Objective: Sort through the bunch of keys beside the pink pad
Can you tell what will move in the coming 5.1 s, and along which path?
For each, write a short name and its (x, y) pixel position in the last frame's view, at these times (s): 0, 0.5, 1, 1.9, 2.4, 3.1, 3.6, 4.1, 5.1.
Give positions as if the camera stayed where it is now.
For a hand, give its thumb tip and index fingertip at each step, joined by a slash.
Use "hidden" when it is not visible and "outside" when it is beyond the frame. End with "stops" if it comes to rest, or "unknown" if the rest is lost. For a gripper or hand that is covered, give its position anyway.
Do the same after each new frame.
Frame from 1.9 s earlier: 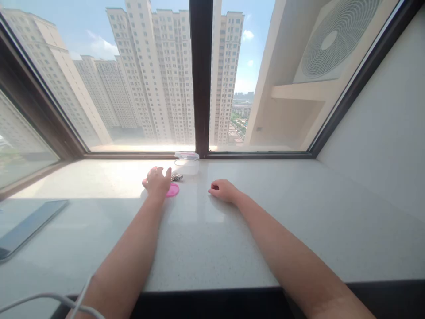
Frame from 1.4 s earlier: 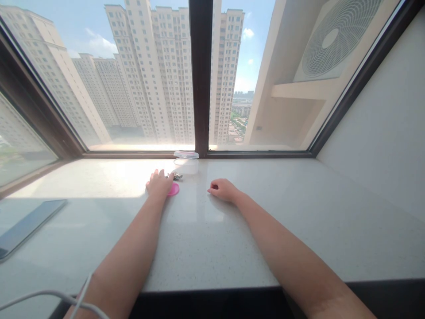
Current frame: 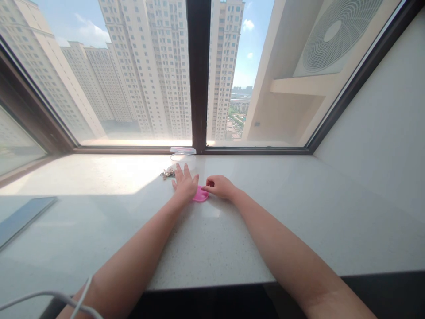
pink oval lid: (198, 194) (204, 195) (211, 201) stops
bunch of metal keys or clips: (169, 174) (171, 174) (172, 174) (174, 173) (175, 173) (177, 175) (180, 180) (181, 183) (182, 183)
left hand: (197, 174)/(186, 164) (181, 165)/(166, 155) (175, 168)/(162, 162) (176, 169)/(176, 171) (179, 170)/(177, 172) (179, 170)/(178, 171) (183, 169)/(184, 171) (186, 177)/(184, 172) (186, 177)/(185, 173)

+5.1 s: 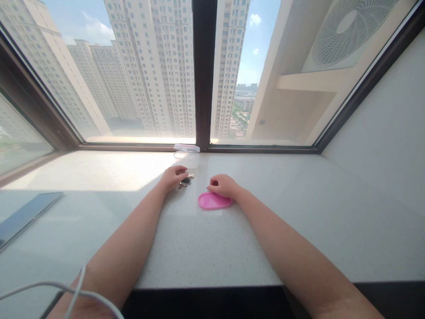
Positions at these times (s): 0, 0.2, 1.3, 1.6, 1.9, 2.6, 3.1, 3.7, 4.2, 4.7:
left hand: (189, 175)/(189, 171) (190, 175)/(190, 172) (192, 174)/(191, 172) (193, 178)/(192, 172) (196, 181)/(196, 174) (196, 183)/(198, 175) (195, 179)/(196, 177) (194, 172)/(195, 175) (192, 170)/(194, 173) (188, 167)/(192, 172)

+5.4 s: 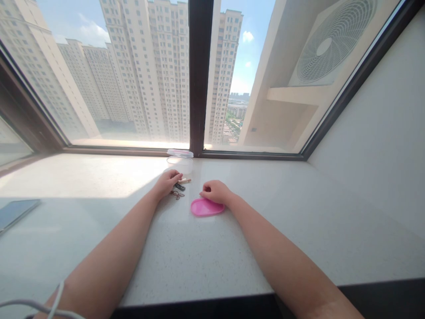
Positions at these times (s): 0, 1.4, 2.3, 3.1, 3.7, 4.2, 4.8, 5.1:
clear plastic box: (180, 161) (180, 161) (180, 161) (180, 161) (184, 164) (196, 168) stops
bunch of metal keys or clips: (180, 185) (181, 184) (196, 191) stops
gold looped metal clip: (177, 195) (177, 195) (191, 200) (187, 200) stops
left hand: (183, 174)/(183, 180) (184, 175)/(184, 175) (201, 188)/(203, 188) (176, 167)/(173, 161) (186, 176)/(181, 165) (195, 181)/(192, 168) (194, 181)/(191, 167) (190, 176)/(189, 166)

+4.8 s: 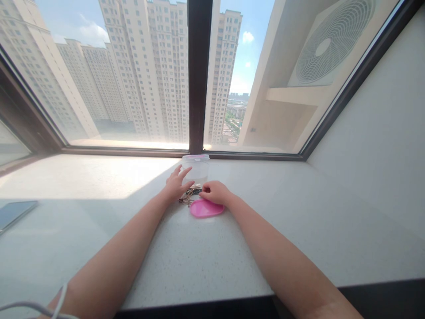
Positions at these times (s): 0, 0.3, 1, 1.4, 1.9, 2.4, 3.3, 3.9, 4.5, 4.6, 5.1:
gold looped metal clip: (187, 201) (187, 201) (187, 201) (187, 201) (186, 202) (185, 201) (185, 199) (185, 199) (186, 198) (185, 196) (183, 185)
left hand: (193, 181)/(191, 168) (190, 177)/(188, 167) (187, 186)/(189, 187) (185, 181)/(183, 185) (184, 204)/(180, 201) (181, 202)/(179, 201) (179, 193)/(181, 193) (179, 190)/(182, 187) (181, 197)/(180, 196) (182, 196)/(180, 195) (181, 184)/(179, 182)
right hand: (202, 194)/(205, 196) (202, 193)/(206, 195) (195, 193)/(192, 193) (196, 191)/(195, 191) (198, 187)/(196, 187) (199, 186)/(197, 186) (201, 183)/(197, 182) (200, 182)/(199, 185) (201, 180)/(201, 185) (202, 180)/(201, 185) (202, 181)/(202, 182)

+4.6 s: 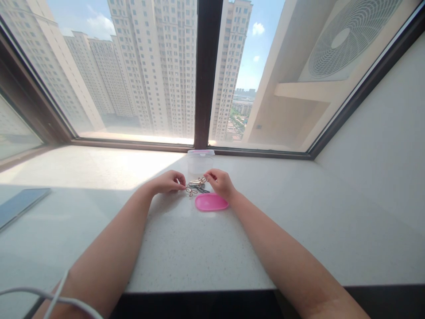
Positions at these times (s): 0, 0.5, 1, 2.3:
gold looped metal clip: (189, 190) (188, 179) (189, 177) (189, 171)
gold looped metal clip: (203, 180) (202, 176) (204, 175) (211, 171)
left hand: (186, 189)/(184, 188) (185, 178)/(183, 176) (185, 177)/(186, 176) (190, 177)/(187, 176)

